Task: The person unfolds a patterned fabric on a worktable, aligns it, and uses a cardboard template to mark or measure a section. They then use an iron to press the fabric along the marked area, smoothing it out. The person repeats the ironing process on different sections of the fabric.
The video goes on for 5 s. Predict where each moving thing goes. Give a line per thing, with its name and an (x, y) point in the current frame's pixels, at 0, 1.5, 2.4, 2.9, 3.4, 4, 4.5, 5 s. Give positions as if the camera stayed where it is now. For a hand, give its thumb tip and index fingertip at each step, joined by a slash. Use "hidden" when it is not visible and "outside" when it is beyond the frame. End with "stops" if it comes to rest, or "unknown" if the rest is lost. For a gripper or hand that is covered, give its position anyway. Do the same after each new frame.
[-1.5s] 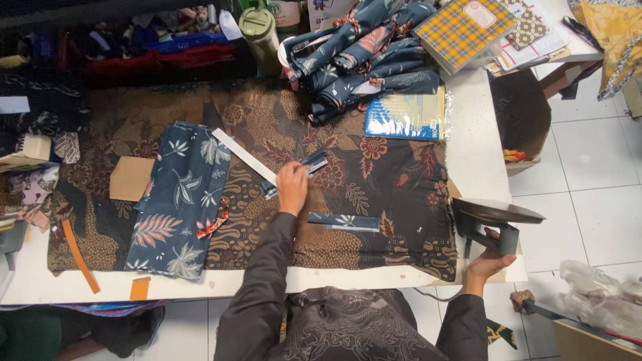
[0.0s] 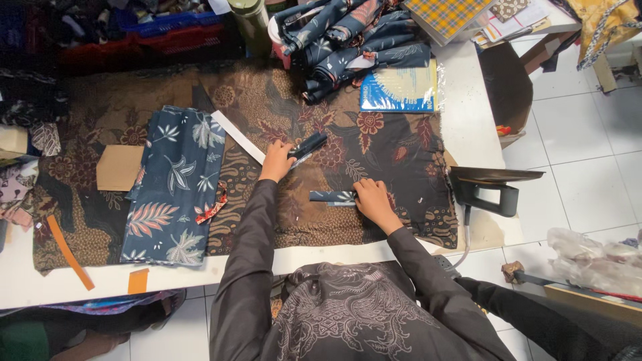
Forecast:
stack of folded blue fabric strips: (303, 150) (201, 270) (69, 239) (68, 219) stops
long white strip: (241, 138) (241, 138) (241, 138) (241, 138) (241, 138) (241, 138) (248, 146) (173, 202)
left hand: (295, 158)/(293, 145) (190, 258)/(185, 252) (68, 240)/(63, 233) (100, 220)/(67, 218) (205, 192)/(187, 178) (219, 190)/(203, 175) (150, 211)/(129, 207) (185, 216)/(182, 207)
right hand: (356, 196)/(353, 187) (303, 224)/(300, 216) (245, 190)/(245, 183) (245, 198)/(237, 179) (281, 211)/(278, 197) (281, 206)/(279, 194) (262, 181)/(264, 166) (202, 230)/(201, 223)

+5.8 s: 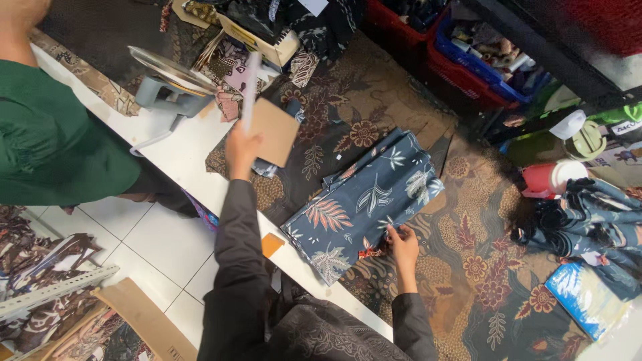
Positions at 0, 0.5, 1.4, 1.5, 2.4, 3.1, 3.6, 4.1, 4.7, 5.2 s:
long white strip: (250, 95) (240, 119) stops
large blue leaf-print fabric panel: (363, 204) (362, 203) (392, 228) (395, 231) (404, 225) (425, 257) (423, 265) (441, 284) (407, 243) (416, 255)
smaller folded blue leaf-print fabric: hidden hidden hidden hidden (360, 197) (384, 190) (394, 151) (425, 136) stops
red patterned fabric tie: (372, 252) (372, 252) (372, 252) (372, 252) (372, 252) (372, 252) (364, 206) (370, 173) (378, 126) (378, 126)
left hand: (263, 137)/(249, 127) (315, 214)/(309, 205) (295, 201)/(286, 196) (297, 201)/(288, 199) (311, 203)/(310, 201) (334, 210)/(328, 176) (333, 131)/(337, 120) (391, 137)/(398, 115) (365, 252)/(373, 246) (341, 232)/(346, 218)
right hand: (388, 227)/(400, 228) (377, 224)/(394, 219) (416, 296)/(429, 279) (427, 293)/(449, 286) (327, 205)/(356, 193) (404, 279)/(439, 281) (416, 282)/(427, 280) (448, 301)/(457, 285) (377, 282)/(390, 265) (470, 307)/(476, 298)

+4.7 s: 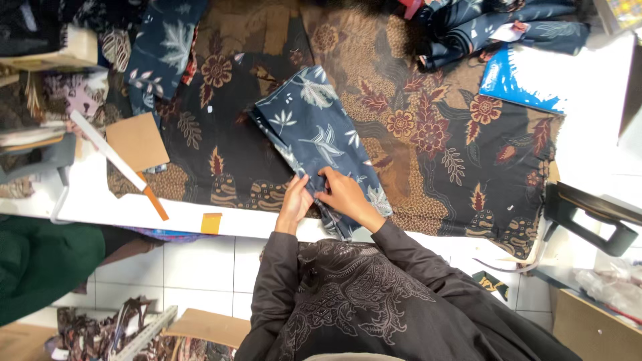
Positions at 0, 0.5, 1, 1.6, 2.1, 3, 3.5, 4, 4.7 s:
large blue leaf-print fabric panel: (319, 145) (346, 148) (343, 138) (344, 140) (346, 143) (341, 138) (379, 111) (347, 51) (339, 125)
left hand: (306, 177)/(312, 167) (278, 174)/(278, 160) (304, 202)/(276, 183) (286, 206)/(279, 200) (288, 216)/(282, 205) (284, 200)/(290, 193) (193, 144)/(195, 144) (52, 82)/(69, 70) (195, 157)/(185, 155)
right hand: (318, 196)/(321, 174) (430, 158)/(432, 146) (353, 198)/(358, 198) (416, 191)/(430, 191) (330, 200)/(337, 195) (308, 205)/(312, 201) (607, 5)/(589, 2) unknown

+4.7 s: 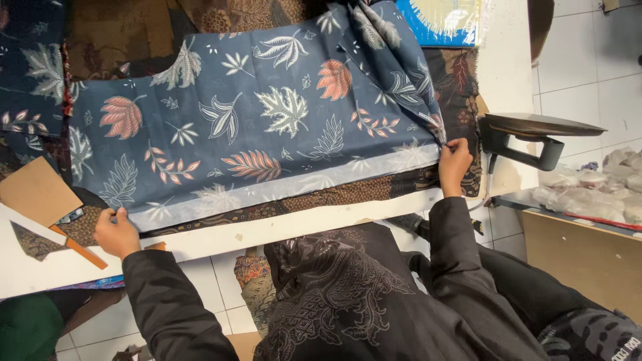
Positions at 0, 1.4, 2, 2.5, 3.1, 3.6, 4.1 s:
large blue leaf-print fabric panel: (263, 125) (259, 126) (271, 127) (272, 129) (270, 113) (257, 121) (257, 121)
left hand: (122, 206)/(111, 207) (180, 218)/(184, 205) (159, 180)/(157, 180) (201, 229)/(198, 199) (166, 164)/(151, 150) (163, 250)/(152, 246) (160, 254)/(152, 249)
right hand: (445, 142)/(451, 141) (405, 177)/(404, 160) (412, 122)/(411, 118) (402, 184)/(399, 166) (461, 72)/(476, 79) (459, 102)/(460, 108) (463, 60)/(462, 60)

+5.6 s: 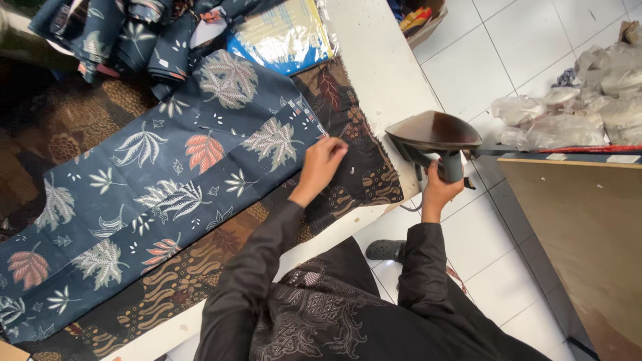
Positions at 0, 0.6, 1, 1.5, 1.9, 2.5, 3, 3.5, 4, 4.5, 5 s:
narrow cardboard strip template: hidden (378, 113) (300, 181) (265, 239) (265, 213) (238, 191) (241, 188) (244, 187) (245, 187) (243, 190) (247, 192)
left hand: (340, 150)/(340, 147) (387, 106)/(384, 103) (322, 183)/(320, 181) (272, 228)/(283, 221) (273, 217)/(277, 218) (260, 203)/(241, 189) (282, 203)/(260, 186) (281, 200)/(256, 187) (282, 200)/(256, 187) (283, 199)/(263, 181) (283, 201)/(265, 181)
right hand: (435, 160)/(443, 158) (435, 167)/(446, 161) (352, 203)/(347, 197) (287, 217)/(285, 214) (279, 197)/(275, 196) (266, 184)/(270, 173) (273, 191)/(265, 173) (276, 191)/(268, 172) (276, 190)/(268, 172) (280, 191)/(270, 174) (276, 148)/(274, 148)

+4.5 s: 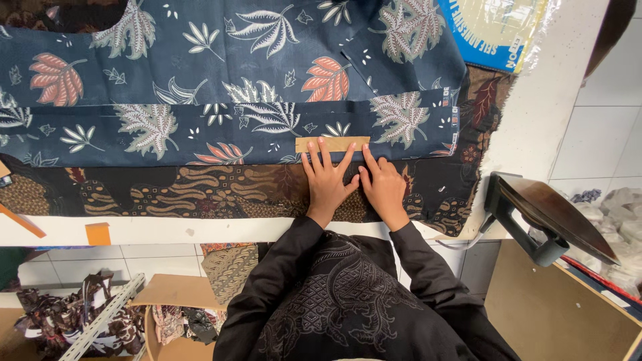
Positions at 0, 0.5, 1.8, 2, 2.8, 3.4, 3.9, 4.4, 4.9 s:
narrow cardboard strip template: (332, 144) (332, 148) (330, 146) (330, 147) (330, 147) (328, 148) (344, 145) (248, 152) (224, 156)
left hand: (357, 173)/(352, 145) (355, 174)/(354, 146) (354, 171)/(353, 146) (356, 172)/(353, 146) (357, 172)/(354, 148) (358, 173)/(352, 154) (356, 175)/(345, 152) (276, 175)/(262, 150) (247, 180)/(229, 156)
right hand: (364, 167)/(368, 146) (402, 130)/(400, 128) (363, 142)/(367, 139) (364, 144)/(367, 140) (356, 145)/(359, 141) (324, 149)/(333, 143) (272, 136)/(268, 131) (316, 167)/(308, 163) (261, 178)/(238, 153)

